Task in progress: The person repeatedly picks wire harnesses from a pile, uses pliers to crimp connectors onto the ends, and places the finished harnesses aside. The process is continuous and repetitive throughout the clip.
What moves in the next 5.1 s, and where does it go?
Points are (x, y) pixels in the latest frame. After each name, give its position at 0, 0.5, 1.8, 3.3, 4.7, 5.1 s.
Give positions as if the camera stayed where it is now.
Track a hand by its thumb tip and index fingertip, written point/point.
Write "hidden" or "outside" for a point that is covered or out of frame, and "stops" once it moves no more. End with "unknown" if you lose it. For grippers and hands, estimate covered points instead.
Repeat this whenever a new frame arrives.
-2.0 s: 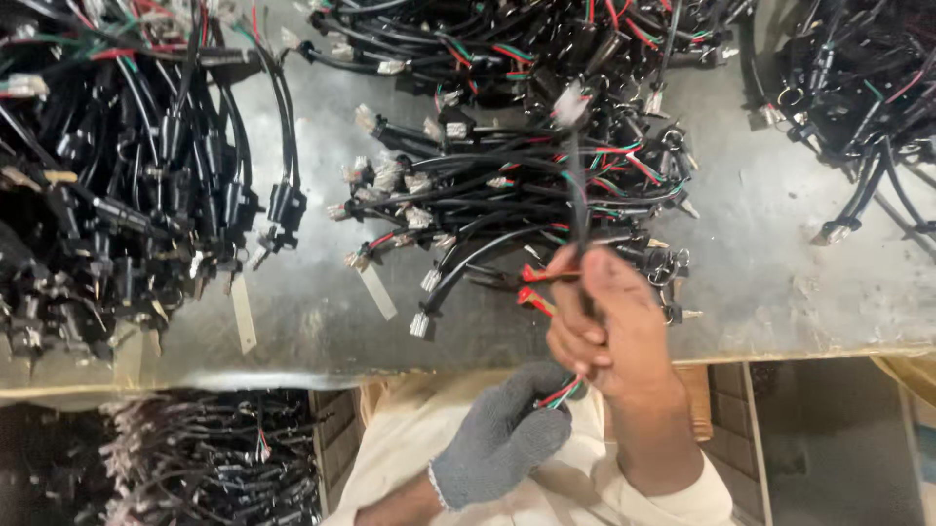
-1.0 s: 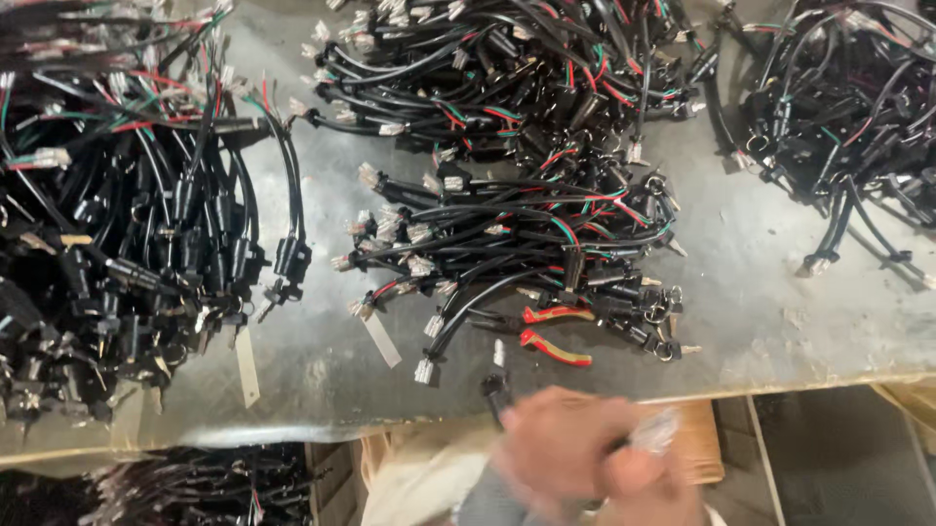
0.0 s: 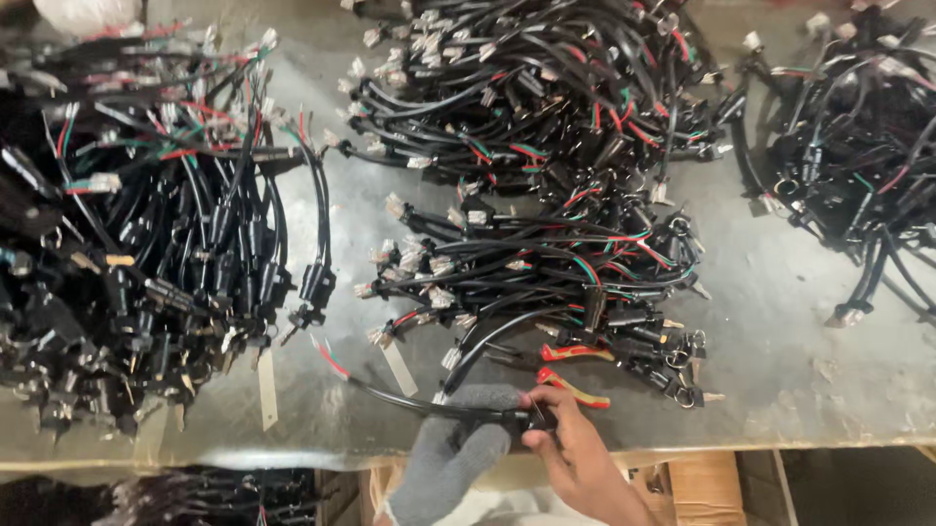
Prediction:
red and yellow pliers: (548, 365) (548, 365) (548, 365) (524, 426) (521, 436) (506, 395)
black key-switch wire harness: (446, 411) (422, 407) (472, 373) (544, 362) (550, 371) (485, 340)
left hand: (505, 429)/(500, 397) (504, 424)/(499, 389) (505, 428)/(510, 412) (475, 415)/(492, 380) (494, 474)/(495, 396) (446, 429)/(430, 388)
right hand: (533, 435)/(528, 400) (542, 433)/(521, 392) (510, 439)/(481, 441) (527, 421)/(521, 391) (513, 449)/(519, 417) (487, 413)/(512, 370)

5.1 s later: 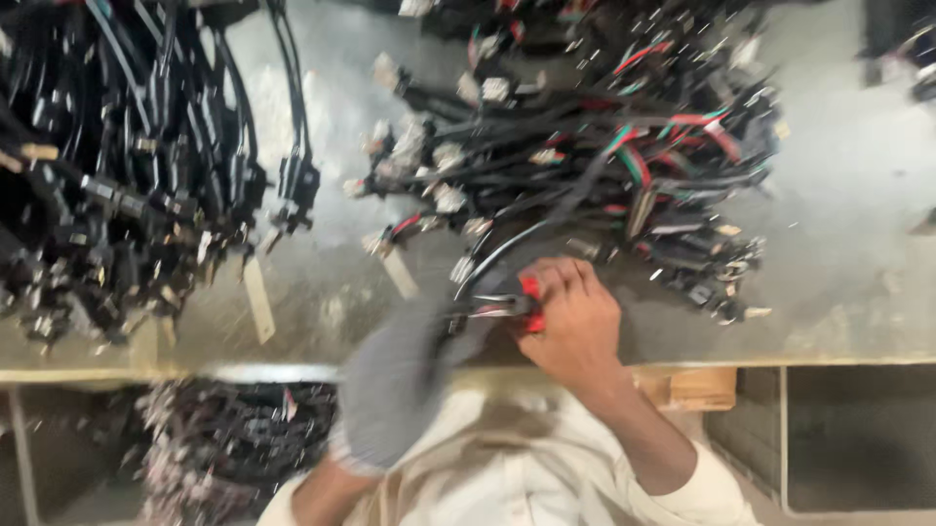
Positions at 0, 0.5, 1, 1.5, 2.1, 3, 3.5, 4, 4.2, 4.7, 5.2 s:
red and yellow pliers: (524, 305) (544, 281) stops
black key-switch wire harness: (505, 256) (254, 132) (314, 133) stops
black key-switch wire harness: hidden (575, 157) (577, 253) (471, 369) (629, 380) (423, 345) (431, 331) (452, 284) (433, 288) (464, 258) (441, 305)
left hand: (456, 345)/(437, 302) (355, 236)/(274, 200) (575, 377)/(569, 349) (417, 316)/(450, 299) (623, 415)/(616, 396) (525, 322)/(521, 291) (532, 357)/(509, 294) (519, 339)/(496, 289) (521, 344)/(505, 302) (527, 338)/(523, 301) (538, 390)/(545, 350)
right hand: (502, 323)/(532, 278) (614, 172)/(636, 155) (617, 279)/(566, 271) (507, 417)/(509, 385) (777, 409)/(691, 433) (540, 344)/(545, 298) (563, 350)/(545, 308) (535, 348)/(533, 306) (533, 347)/(529, 305) (535, 337)/(521, 318) (545, 373)/(530, 335)

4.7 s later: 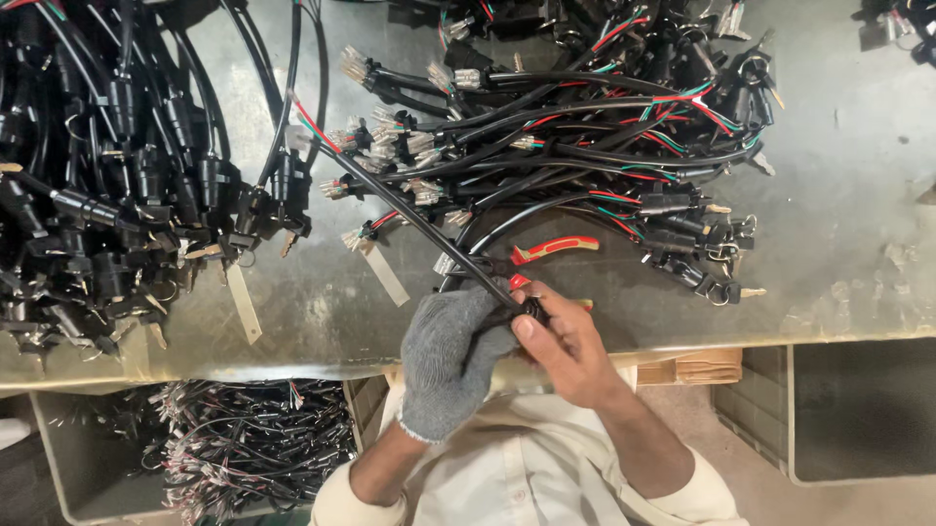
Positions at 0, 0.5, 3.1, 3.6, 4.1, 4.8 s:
black key-switch wire harness: (446, 248) (427, 296) (488, 195) (485, 197) (487, 192) (477, 186)
left hand: (511, 327)/(505, 290) (522, 380)/(529, 339) (497, 286)/(509, 253) (496, 297)/(507, 266) (500, 300)/(510, 265) (490, 296)/(503, 261)
right hand: (523, 325)/(510, 306) (538, 359)/(522, 321) unknown

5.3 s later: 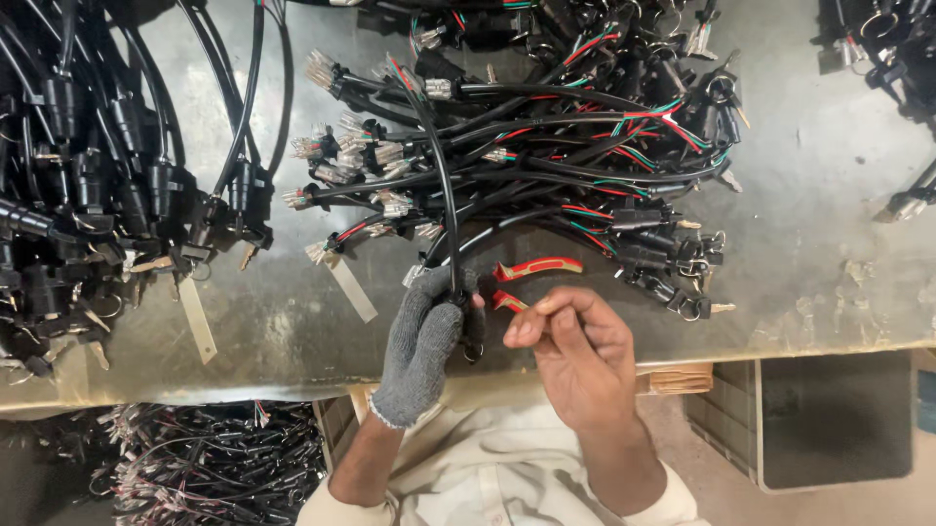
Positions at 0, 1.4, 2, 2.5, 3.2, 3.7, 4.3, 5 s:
red and yellow pliers: (506, 285) (524, 304) (497, 299) (508, 313) (513, 317) (476, 286) stops
black key-switch wire harness: (449, 205) (564, 260) (544, 218) (541, 190) (564, 271) (98, 119) (206, 86) (206, 86)
black key-switch wire harness: hidden hidden hidden hidden hidden hidden (623, 188) (619, 124)
black key-switch wire harness: hidden hidden hidden hidden hidden hidden (471, 129) (497, 160)
left hand: (451, 310)/(464, 281) (451, 324)/(467, 266) (470, 356)/(443, 267) (475, 339)/(438, 279) (472, 377)/(477, 291) (125, 204)/(84, 155) (566, 292)/(542, 196) (491, 277)/(479, 249)
right hand: (570, 322)/(549, 316) (526, 319)/(509, 282) (482, 310)/(494, 282) (513, 320)/(514, 290) (489, 324)/(501, 297) (587, 170)/(614, 119) (617, 200)/(597, 216) (584, 167)/(554, 164)

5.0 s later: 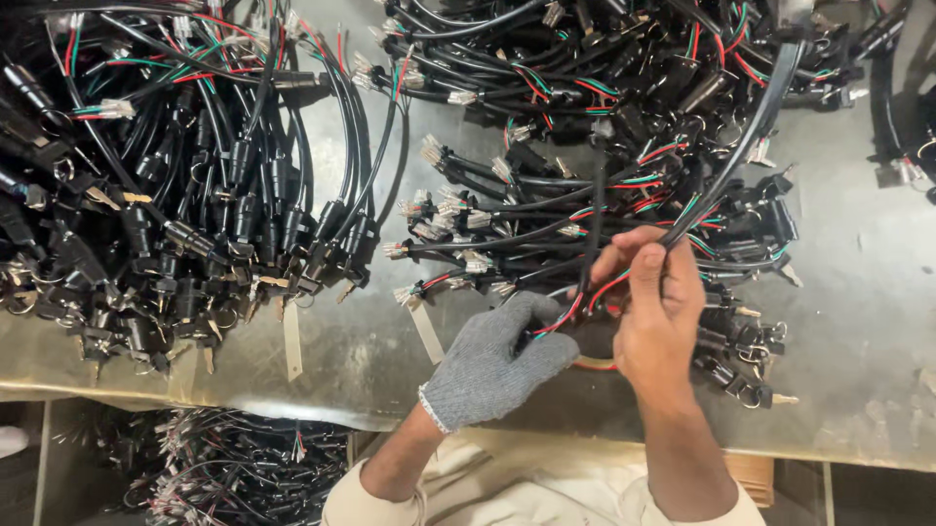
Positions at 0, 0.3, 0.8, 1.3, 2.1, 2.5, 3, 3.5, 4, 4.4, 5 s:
black key-switch wire harness: (687, 219) (637, 237) (592, 252) (572, 312) (594, 392) (464, 338) (651, 444) (435, 342) (438, 382) (468, 308) (468, 402)
black key-switch wire harness: (594, 241) (585, 229) (586, 204) (648, 165) stops
left hand: (559, 340)/(549, 313) (535, 286)/(520, 279) (524, 307)/(523, 297) (569, 425)/(588, 438) (578, 382)/(590, 360) (532, 366)/(546, 371) (586, 446)/(588, 418) (512, 357)/(515, 336) (532, 400)/(504, 346) (548, 385)/(535, 351) (553, 454)/(575, 408)
right hand: (653, 252)/(625, 246) (628, 285)/(592, 266) (634, 289)/(592, 275) (584, 347)/(570, 351) (558, 462)/(553, 448) (580, 379)/(585, 355) (922, 427)/(809, 455) (541, 379)/(537, 337) (564, 388)/(551, 347) (556, 381)/(543, 362) (560, 448)/(542, 418)

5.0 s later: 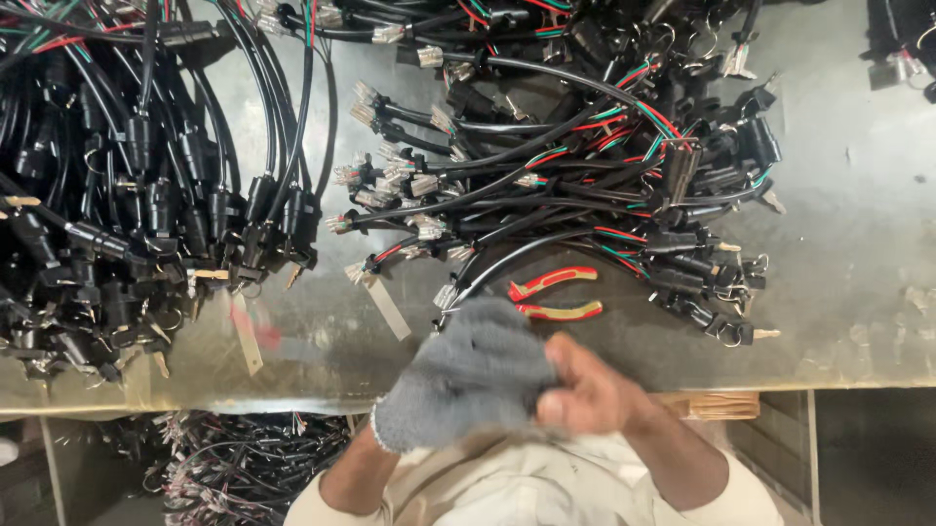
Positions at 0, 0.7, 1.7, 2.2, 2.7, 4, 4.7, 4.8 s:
red and yellow pliers: (524, 300) (524, 300) (539, 328) (537, 334) (537, 339) (525, 286) stops
black key-switch wire harness: (439, 373) (432, 209) (574, 259) (531, 218) (574, 208) hidden hidden hidden
black key-switch wire harness: (614, 91) (614, 91) (614, 91) (614, 91) (614, 91) (638, 83) (481, 372) (600, 338)
left hand: (526, 420)/(545, 371) (468, 325)/(476, 275) (472, 354)/(481, 290) (506, 365)/(468, 298) (471, 366)/(469, 300) (518, 319)/(491, 251) (537, 322)/(559, 279) (541, 323)/(542, 257)
right hand: (542, 403)/(523, 374) (511, 364)/(546, 282) (539, 322)/(543, 297) (536, 341)/(545, 317) (521, 353)/(546, 318) (686, 124)/(713, 125) (532, 361)/(503, 355) (542, 364)/(528, 352)

